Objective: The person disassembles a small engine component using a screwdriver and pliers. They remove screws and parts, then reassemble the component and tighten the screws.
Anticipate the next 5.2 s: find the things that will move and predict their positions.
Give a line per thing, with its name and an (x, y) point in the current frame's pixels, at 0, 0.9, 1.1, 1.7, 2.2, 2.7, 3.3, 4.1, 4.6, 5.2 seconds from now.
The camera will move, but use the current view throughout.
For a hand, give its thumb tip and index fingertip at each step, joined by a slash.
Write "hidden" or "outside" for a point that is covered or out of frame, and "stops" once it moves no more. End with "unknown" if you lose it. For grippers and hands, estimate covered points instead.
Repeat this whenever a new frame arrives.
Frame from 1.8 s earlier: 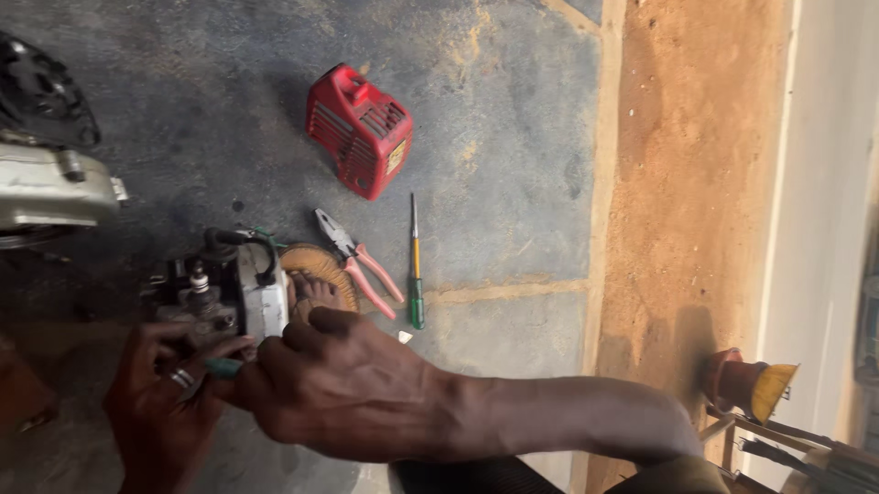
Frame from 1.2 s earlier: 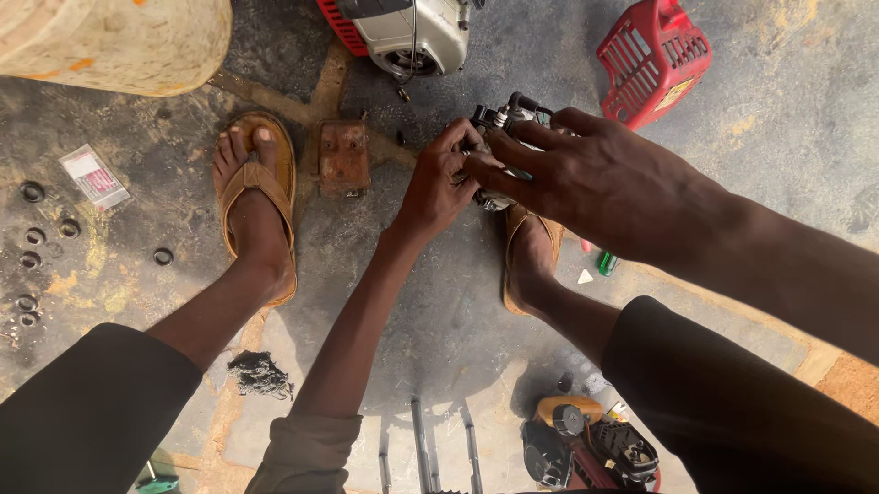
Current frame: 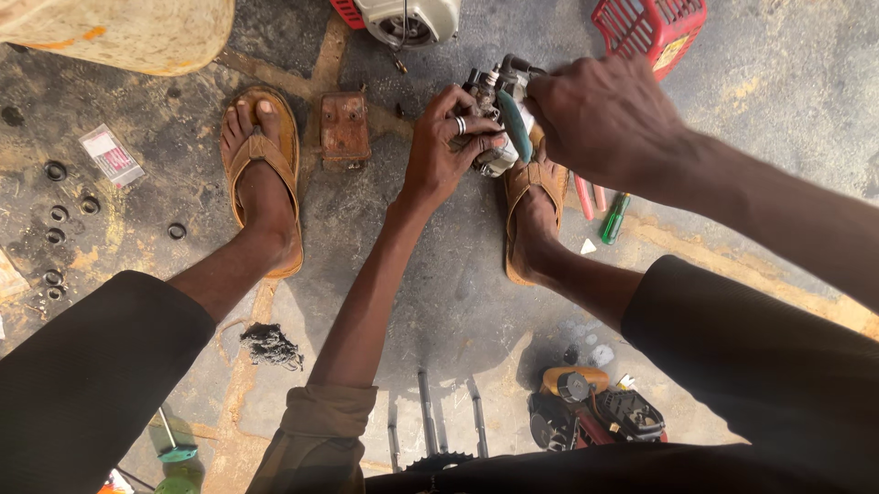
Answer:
teal T-handle screwdriver: (512, 123) (505, 104) (516, 143) (499, 117) hidden hidden hidden (494, 145) (482, 126) (467, 104)
small engine block with spark plug: (497, 117) (488, 119) (491, 119) (488, 111) (488, 108) (488, 104) (483, 108) (482, 107) (488, 113) (481, 92)
left hand: (502, 146)/(500, 129) (500, 144)/(491, 125) (503, 147)/(495, 130) (498, 142)/(485, 126) (496, 144)/(488, 126) (498, 140)/(490, 124) (495, 140)/(489, 124) (496, 142)/(490, 123) (499, 137)/(491, 123) (493, 130)/(484, 88)
right hand: (537, 113)/(513, 81) (509, 123)/(510, 93) (522, 127)/(530, 102) (543, 119)/(476, 108) (537, 123)/(480, 119) (535, 128)/(508, 124) (546, 115)/(501, 112) (504, 127)/(517, 106) (543, 114)/(492, 108) (468, 115)/(503, 106)

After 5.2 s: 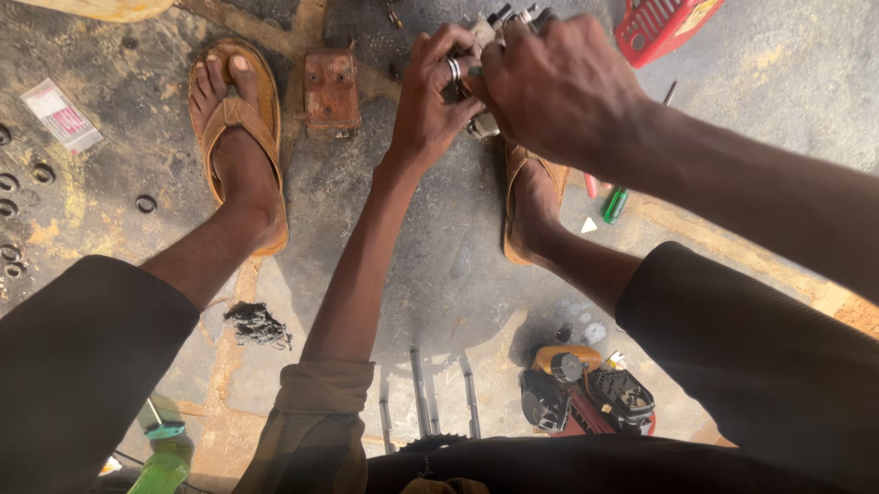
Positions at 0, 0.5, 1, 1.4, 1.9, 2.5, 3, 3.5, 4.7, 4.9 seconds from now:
teal T-handle screwdriver: (477, 73) (492, 91) (501, 95) (519, 113) (508, 114) (508, 77) hidden hidden (475, 86) (450, 26)
small engine block with spark plug: (492, 58) (496, 68) (489, 70) (488, 67) (474, 67) (485, 65) (494, 66) (491, 69) (474, 69) (474, 69)
left hand: (503, 102)/(496, 53) (511, 143)/(463, 11) (515, 138)/(456, 13) (515, 138)/(448, 16) (508, 138)/(438, 14) (515, 128)/(436, 48) (528, 120)/(453, 47) (518, 112)/(450, 52) (415, 112)/(390, 85) (350, 94)/(345, 70)
right hand: (480, 88)/(520, 78) (487, 105)/(515, 75) (492, 118)/(469, 72) (572, 69)/(504, 85) (558, 49)/(512, 60) (480, 79)/(524, 109) (551, 123)/(514, 113) (505, 121)/(472, 66) (495, 103)/(500, 90) (466, 47)/(457, 22)

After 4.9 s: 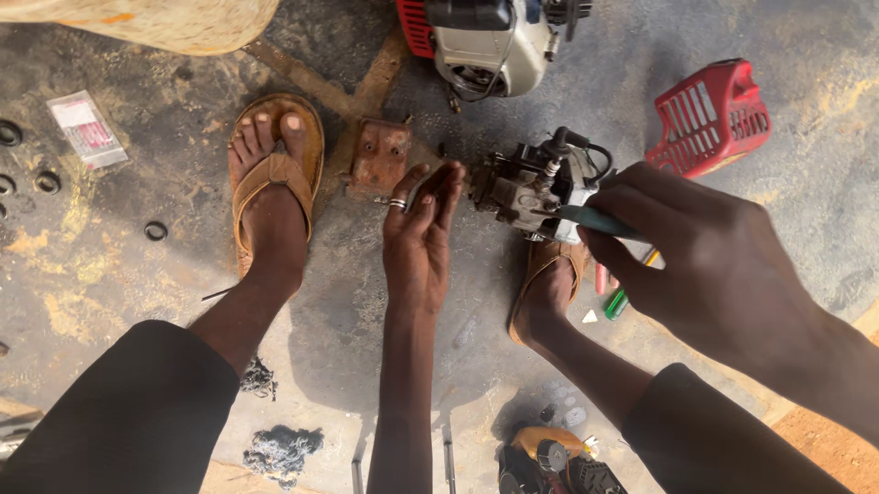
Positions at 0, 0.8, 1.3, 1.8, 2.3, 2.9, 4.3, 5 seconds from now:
teal T-handle screwdriver: (588, 218) (596, 202) (557, 224) (573, 169) (525, 158) hidden (532, 179) (548, 189)
left hand: (428, 200)/(426, 173) (444, 202)/(459, 206) (437, 203)/(448, 202) (490, 165)/(495, 158) (471, 164)/(493, 145) (456, 188)/(472, 156) (511, 193)/(510, 177) (512, 187)/(539, 168)
right hand: (598, 240)/(597, 219) (589, 214)/(591, 183) (561, 236)/(552, 210) (580, 188)/(566, 159) (540, 171)/(523, 145) (532, 210)/(507, 181) (543, 200)/(549, 189) (573, 198)/(558, 186)

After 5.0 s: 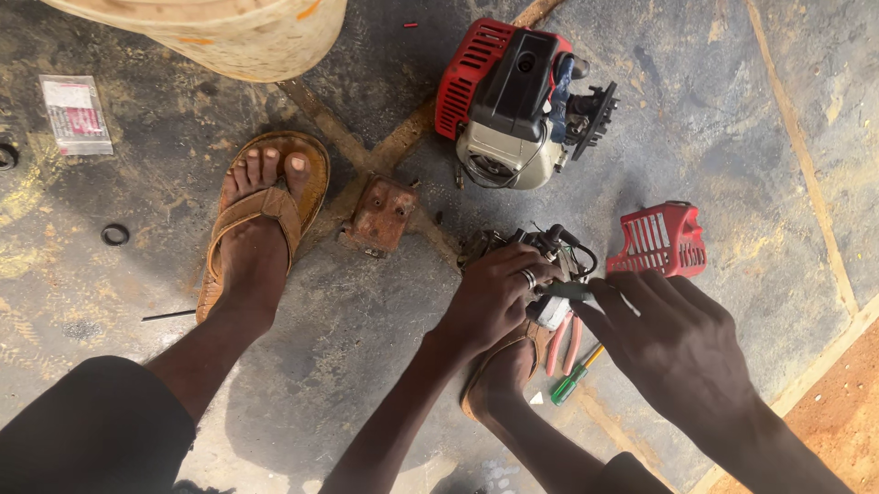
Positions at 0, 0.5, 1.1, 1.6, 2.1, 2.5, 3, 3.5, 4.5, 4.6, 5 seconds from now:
teal T-handle screwdriver: (566, 290) (571, 279) (574, 282) (564, 283) (560, 286) (563, 278) (570, 284) (568, 286) (569, 274) (547, 287) (542, 301)
small engine block with spark plug: (543, 272) (552, 271) (552, 272) (554, 270) (553, 270) (551, 271) (548, 269) (549, 267) (544, 247) (537, 245) (527, 245)
left hand: (526, 277)/(555, 268) (528, 275)/(552, 263) (541, 274)/(557, 266) (551, 278)/(556, 264) (546, 279)/(556, 272) (530, 287)/(559, 269) (546, 278)/(556, 265) (549, 283)/(553, 270) (525, 307)/(534, 226) (525, 312)/(525, 225) (519, 312)/(504, 224)
right hand: (593, 305)/(583, 293) (630, 270)/(627, 251) (609, 284)/(606, 276) (614, 275)/(610, 233) (614, 277)/(596, 238) (623, 281)/(601, 238) (610, 290)/(575, 262) (601, 301)/(564, 284) (600, 306)/(550, 266) (599, 309)/(554, 270) (561, 314)/(561, 285)

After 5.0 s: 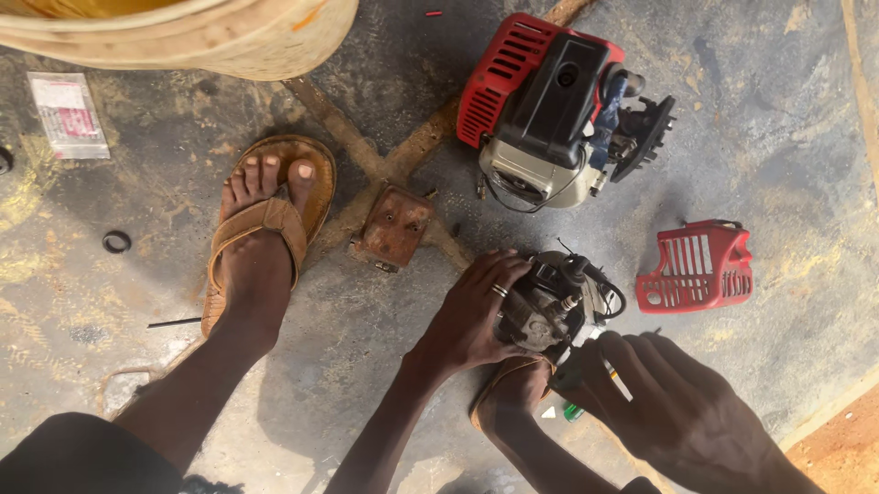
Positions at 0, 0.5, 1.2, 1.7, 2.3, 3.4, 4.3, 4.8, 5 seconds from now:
teal T-handle screwdriver: (566, 376) (508, 397) (499, 419) (547, 427) (751, 380) (715, 377) (644, 351) stops
small engine block with spark plug: (554, 305) (548, 306) (546, 308) (553, 312) (561, 314) (550, 296) (524, 286) stops
left hand: (538, 359)/(528, 262) (535, 360)/(517, 268) (543, 357)/(515, 272) (542, 363)/(521, 270) (531, 356)/(546, 268) (557, 296)/(528, 236) (428, 269)/(368, 203) (419, 268)/(372, 212) (418, 262)/(365, 210)
right hand: (587, 395)/(590, 361) (555, 388)/(582, 365) (549, 353)/(570, 362) (567, 387)/(556, 355) (767, 369)/(752, 367) (685, 353)/(687, 353) (624, 330)/(646, 313) (588, 292)/(611, 275) (569, 294)/(595, 272)

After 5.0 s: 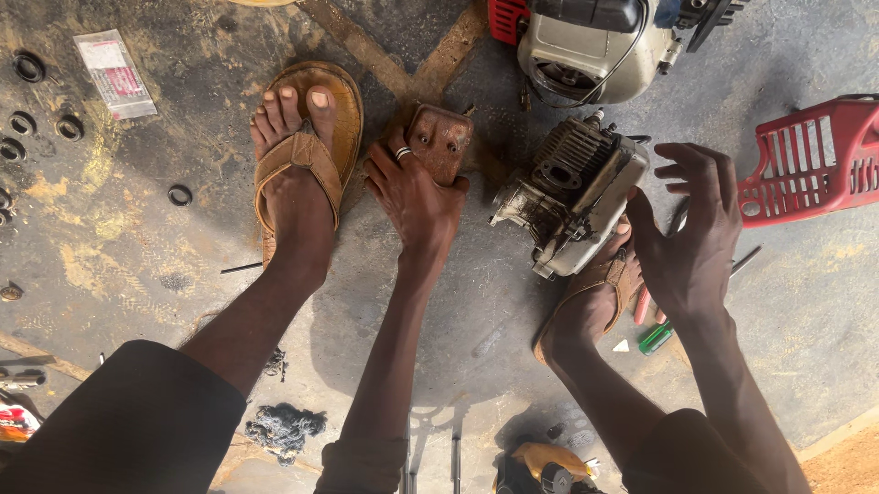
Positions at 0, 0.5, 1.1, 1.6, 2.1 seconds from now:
rusty box-shaped muffler: (437, 145) (429, 143) (553, 196) (558, 224) (534, 193)
left hand: (457, 184)/(394, 131) (462, 181)/(396, 132) (570, 250)/(514, 150) (553, 203)/(550, 183) (525, 167)/(533, 178)
right hand: (631, 192)/(663, 158) (637, 184)/(665, 151) (574, 210)/(591, 151) (585, 232)/(598, 171) (570, 188)/(586, 147)

